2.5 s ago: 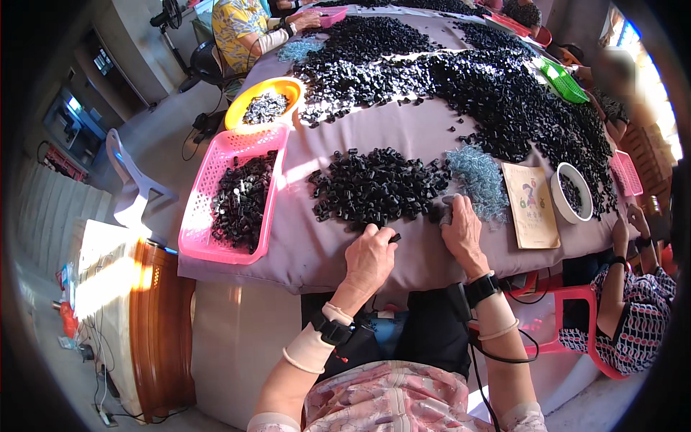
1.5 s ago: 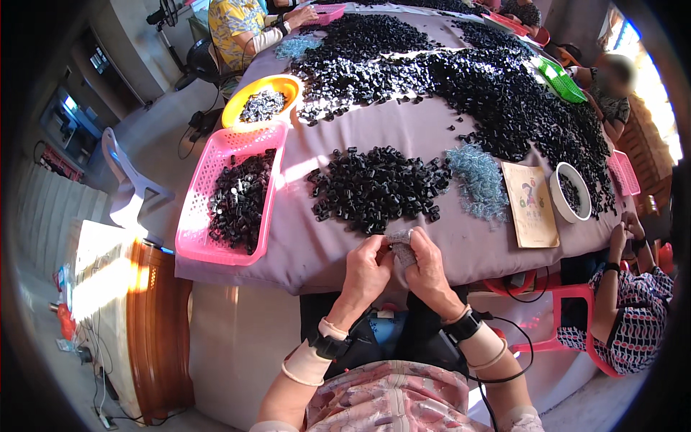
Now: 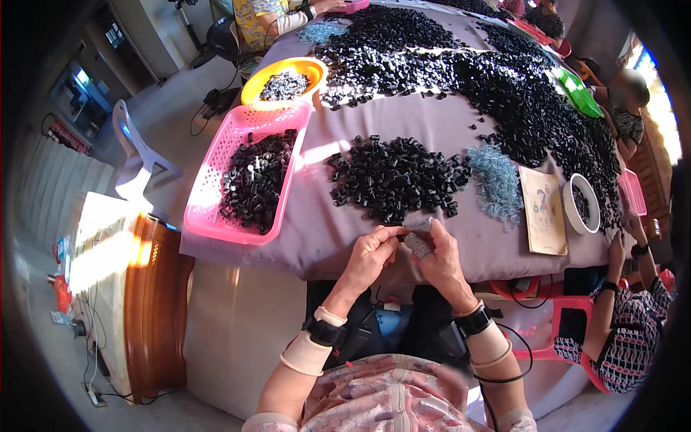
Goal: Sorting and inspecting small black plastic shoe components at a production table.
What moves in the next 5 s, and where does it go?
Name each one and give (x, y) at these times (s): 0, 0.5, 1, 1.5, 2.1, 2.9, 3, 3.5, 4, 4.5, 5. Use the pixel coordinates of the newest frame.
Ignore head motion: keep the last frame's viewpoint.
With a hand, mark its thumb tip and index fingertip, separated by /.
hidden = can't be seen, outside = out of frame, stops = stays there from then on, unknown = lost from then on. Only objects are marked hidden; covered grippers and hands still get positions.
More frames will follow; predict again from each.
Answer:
small black plastic component: (401, 238) (394, 235) (386, 229) (387, 230) (392, 232) (392, 232) (392, 232) (393, 236) (396, 238) stops
left hand: (395, 239)/(406, 232) (391, 232)/(401, 231) (381, 225)/(391, 224) (379, 227)/(389, 221) (383, 229)/(390, 224) (384, 229)/(389, 224) (384, 229)/(390, 224) (386, 227)/(391, 225) (390, 233)/(391, 226) (388, 235)/(387, 223) (389, 236)/(387, 222)
right hand: (414, 245)/(417, 235) (400, 236)/(403, 228) (417, 224)/(417, 217) (416, 242)/(408, 229) (423, 246)/(419, 233) (398, 245)/(401, 229) (397, 244)/(401, 229) (396, 246)/(402, 232) (393, 248)/(400, 231) (381, 253)/(386, 230) (383, 253)/(385, 233)

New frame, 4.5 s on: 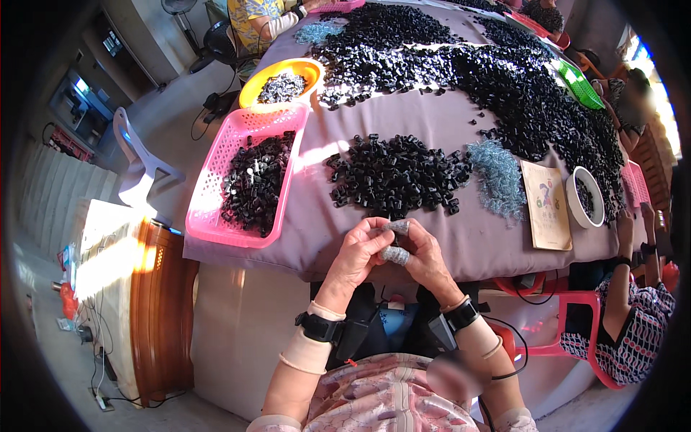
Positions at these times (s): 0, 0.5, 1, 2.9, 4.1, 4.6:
right hand: (382, 253)/(386, 230) (383, 253)/(386, 232) (390, 250)/(391, 235) (388, 243)/(393, 238) (388, 243)/(393, 239) (449, 190)/(453, 176)

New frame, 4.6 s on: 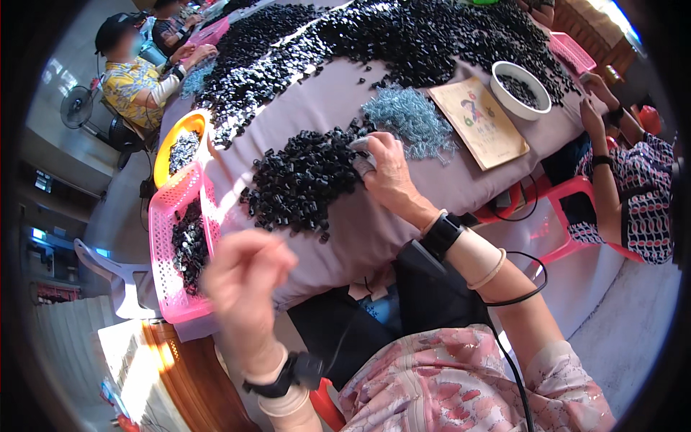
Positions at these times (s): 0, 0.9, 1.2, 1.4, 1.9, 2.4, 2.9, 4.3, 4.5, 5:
small black plastic component: hidden hidden hidden hidden hidden (336, 209) (340, 209) (333, 229) stops
left hand: (271, 246)/(271, 247) (334, 237)/(329, 237) (333, 239)/(329, 239) (333, 238)/(329, 238) (335, 234)/(329, 230) (327, 231)/(322, 227) (340, 216)/(337, 208) (338, 236)/(333, 223) (336, 233)/(332, 223) (331, 233)/(334, 225)
right hand: (361, 162)/(357, 148) (344, 148)/(333, 138) (387, 143)/(374, 131) (392, 141)/(381, 132) (387, 146)/(379, 139) (365, 209)/(354, 197) (367, 212)/(355, 200) (352, 228)/(340, 212) (351, 229)/(337, 213) (351, 234)/(335, 218)

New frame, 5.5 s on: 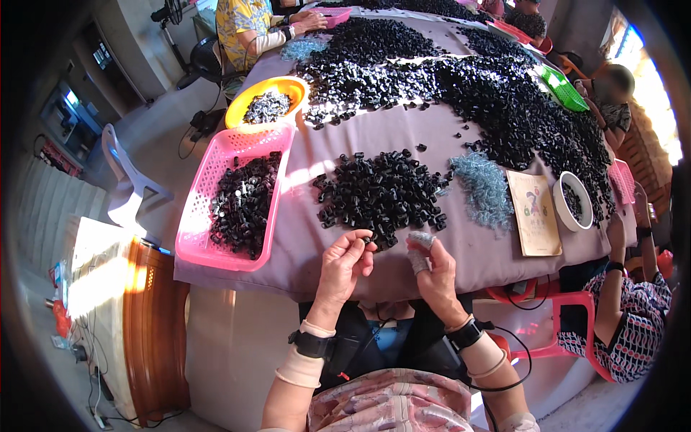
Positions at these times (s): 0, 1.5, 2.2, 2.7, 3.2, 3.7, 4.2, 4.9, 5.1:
small black plastic component: (367, 240) (372, 245) (378, 246) (378, 250) stops
left hand: (359, 238)/(368, 233) (365, 241)/(369, 240) (370, 240)/(377, 240) (373, 242)/(380, 239) (371, 242)/(375, 240) (378, 246)/(377, 242) (379, 249)/(376, 239) stops
right hand: (415, 256)/(413, 238) (397, 268)/(393, 252) (386, 257)/(386, 240) (391, 263)/(388, 243) (395, 264)/(388, 244) (392, 264)/(389, 246) (377, 267)/(382, 244) (372, 269)/(375, 248) (372, 269)/(374, 248)

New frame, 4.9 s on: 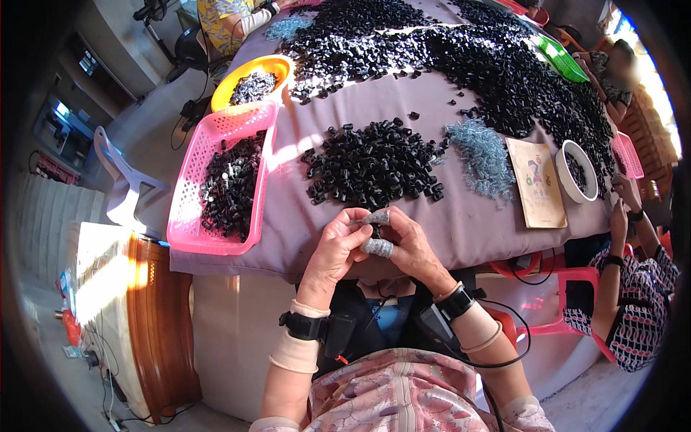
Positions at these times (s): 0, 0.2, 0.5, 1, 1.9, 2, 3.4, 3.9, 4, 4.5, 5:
left hand: (369, 225)/(367, 213) (368, 226)/(366, 212) (368, 225)/(364, 213) (368, 229)/(366, 216) (339, 209)/(333, 201) (325, 203)/(319, 195) (385, 224)/(385, 216) (391, 221)/(392, 218) stops
right hand: (366, 245)/(369, 223) (366, 245)/(368, 223) (365, 245)/(367, 223) (366, 242)/(370, 226) (405, 216)/(411, 197) (416, 205)/(422, 191) (460, 182)/(456, 172) (438, 215)/(428, 197) (431, 225)/(417, 205) (405, 225)/(402, 210) (405, 225)/(402, 209)

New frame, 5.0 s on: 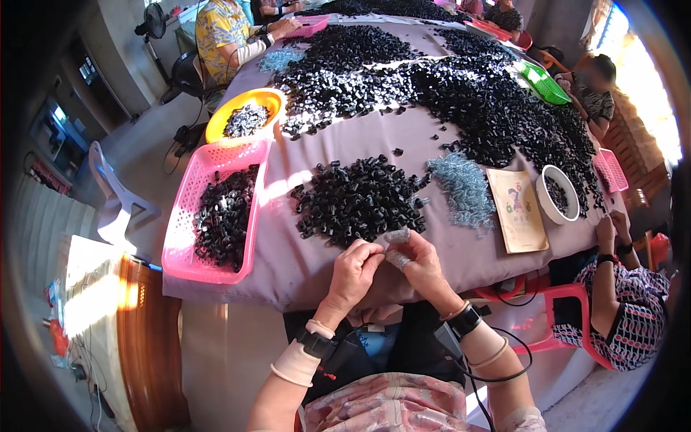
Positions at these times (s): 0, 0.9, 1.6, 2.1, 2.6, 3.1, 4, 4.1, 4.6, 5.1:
small black plastic component: hidden hidden hidden hidden (371, 253) (373, 253) (364, 255) (364, 255) (357, 249) (354, 242)
left hand: (379, 255)/(379, 248) (371, 241)/(365, 255) (372, 242)/(369, 253) (375, 254)/(374, 244) (372, 256)/(371, 248) (368, 248)/(370, 241) (358, 248)/(358, 251) (358, 250)/(359, 252) (348, 245)/(352, 242) (346, 237)/(352, 233)
right hand: (389, 257)/(386, 241) (395, 250)/(391, 237) (384, 255)/(381, 242) (395, 250)/(393, 234) (392, 255)/(392, 239) (388, 264)/(388, 245) (371, 260)/(369, 244) (366, 261)/(368, 244) (389, 243)/(387, 230) (394, 253)/(381, 236)

